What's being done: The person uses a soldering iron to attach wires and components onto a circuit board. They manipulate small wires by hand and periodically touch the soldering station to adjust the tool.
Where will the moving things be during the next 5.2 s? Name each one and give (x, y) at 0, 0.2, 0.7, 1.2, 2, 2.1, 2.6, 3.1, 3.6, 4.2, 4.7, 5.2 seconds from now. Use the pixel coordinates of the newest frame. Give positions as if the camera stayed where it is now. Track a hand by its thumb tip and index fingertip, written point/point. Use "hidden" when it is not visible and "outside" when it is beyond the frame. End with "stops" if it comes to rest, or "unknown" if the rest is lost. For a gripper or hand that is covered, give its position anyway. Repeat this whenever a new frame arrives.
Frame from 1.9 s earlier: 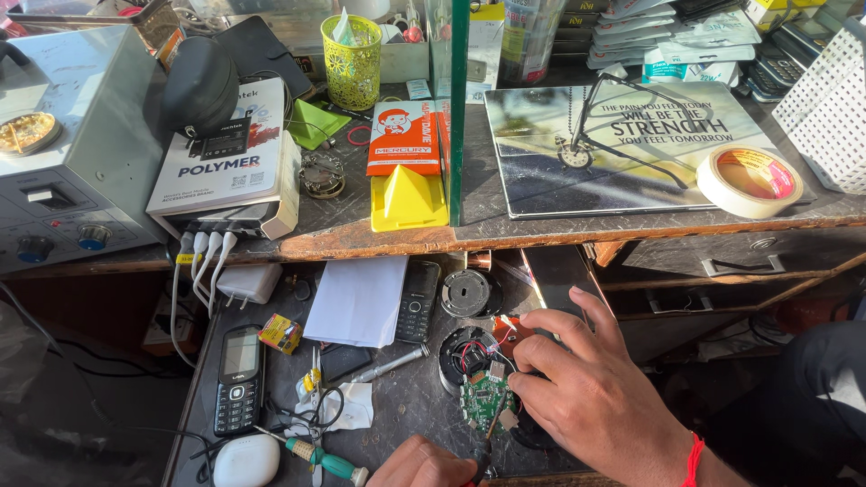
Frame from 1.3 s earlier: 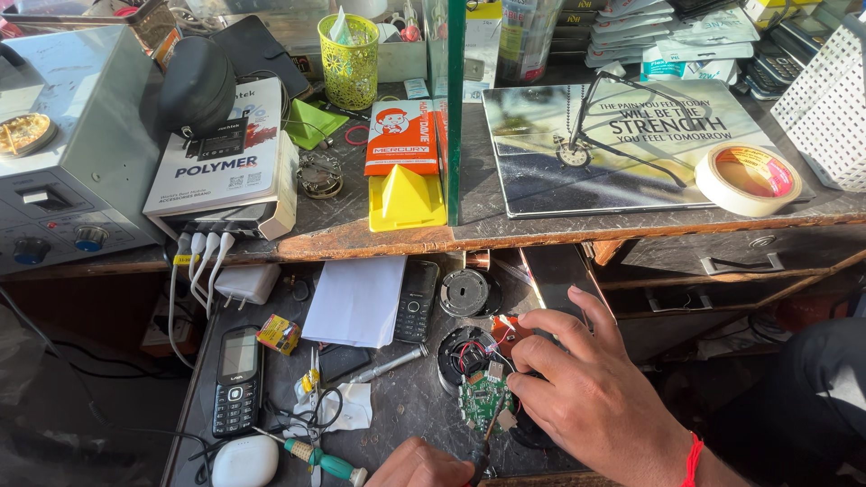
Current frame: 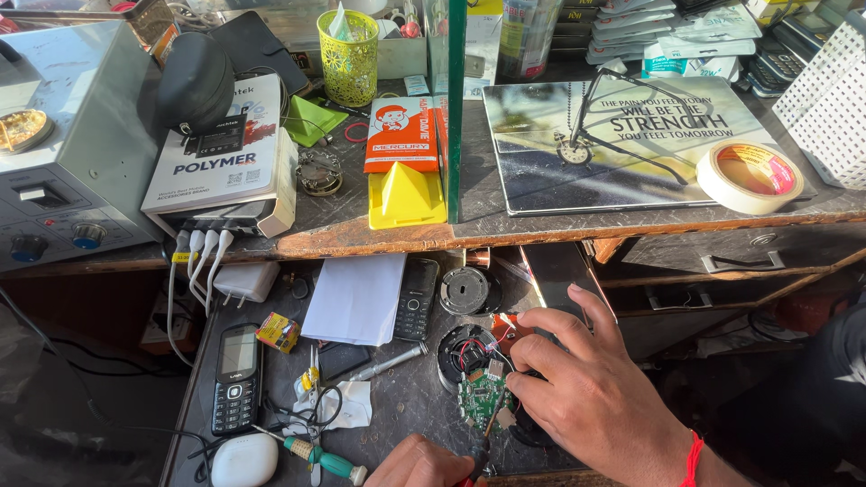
red-handled soldering iron: (482, 450) (483, 450) (482, 450) (482, 451) (483, 450) (483, 450) (483, 451) (483, 451) (483, 452) (482, 452) (462, 449) (482, 453)
left hand: (476, 461)/(457, 460) (476, 462)/(457, 461) (478, 461)/(457, 460) (479, 469)/(457, 465) (479, 464)/(459, 462) (479, 462)/(459, 461) (480, 466)/(460, 463) (479, 465)/(459, 464) (480, 463)/(458, 462) (479, 468)/(458, 461) (453, 480)/(446, 465) (479, 471)/(459, 465)

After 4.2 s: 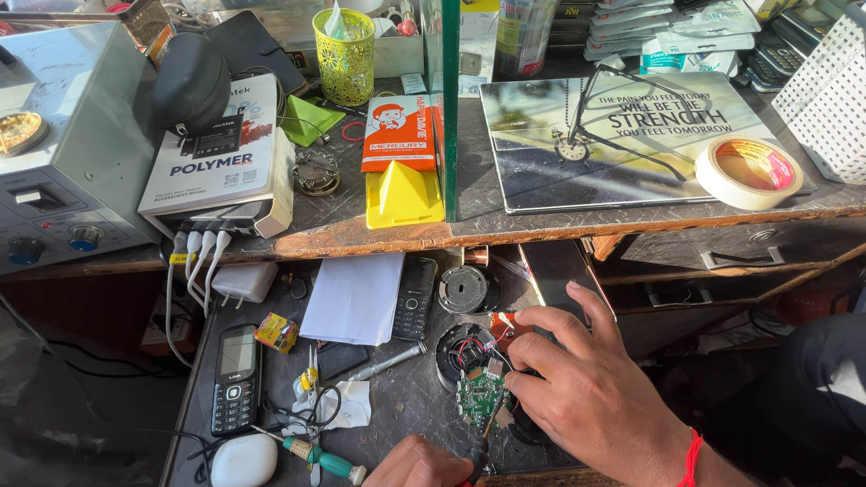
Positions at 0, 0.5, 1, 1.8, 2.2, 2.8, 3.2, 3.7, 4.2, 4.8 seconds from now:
red-handled soldering iron: (480, 450) (460, 448) (480, 452) stops
left hand: (477, 466)/(456, 460) (452, 479)/(445, 464) (477, 470)/(457, 464) stops

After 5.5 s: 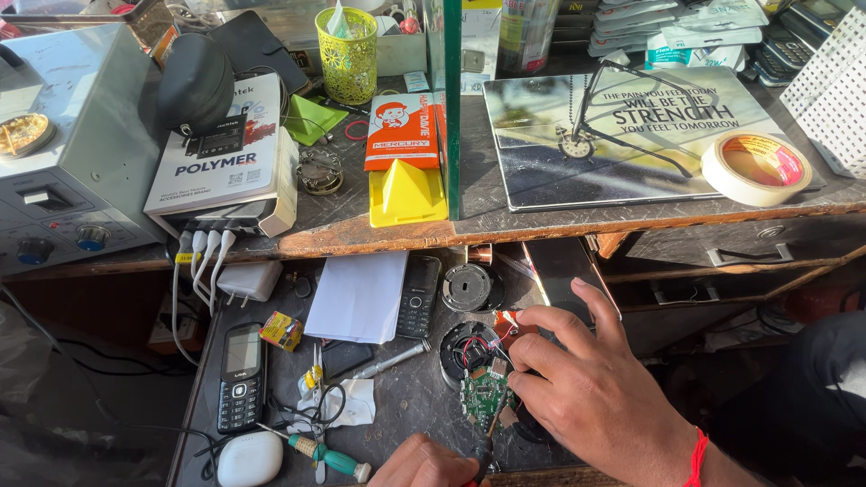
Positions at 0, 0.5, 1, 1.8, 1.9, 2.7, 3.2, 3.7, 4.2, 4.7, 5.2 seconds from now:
red-handled soldering iron: (486, 449) (486, 450) (482, 452) (480, 452) (482, 451) (484, 449) (484, 449) (484, 449) (482, 449) (468, 450) (468, 452)
left hand: (484, 465)/(464, 462) (485, 463)/(464, 462) (479, 473)/(459, 464) (474, 471)/(455, 465) (476, 468)/(459, 465) (478, 458)/(461, 461) (487, 464)/(459, 465) (471, 457)/(456, 462) (479, 464)/(458, 461) (463, 470)/(445, 464) (463, 471)/(445, 465)

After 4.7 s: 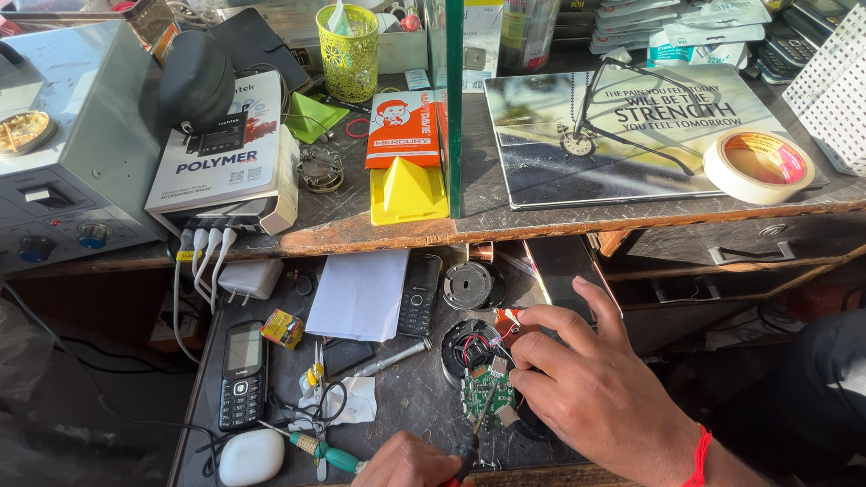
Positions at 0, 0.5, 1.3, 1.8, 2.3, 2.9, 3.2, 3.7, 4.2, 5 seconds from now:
left hand: (465, 468)/(447, 462) (465, 469)/(447, 463) (484, 460)/(458, 456) (485, 462)/(459, 459) (489, 461)/(460, 458) (487, 463)/(459, 458) (488, 462)/(459, 459) (487, 462)/(460, 459) (487, 462)/(460, 462) (470, 460)/(451, 459)

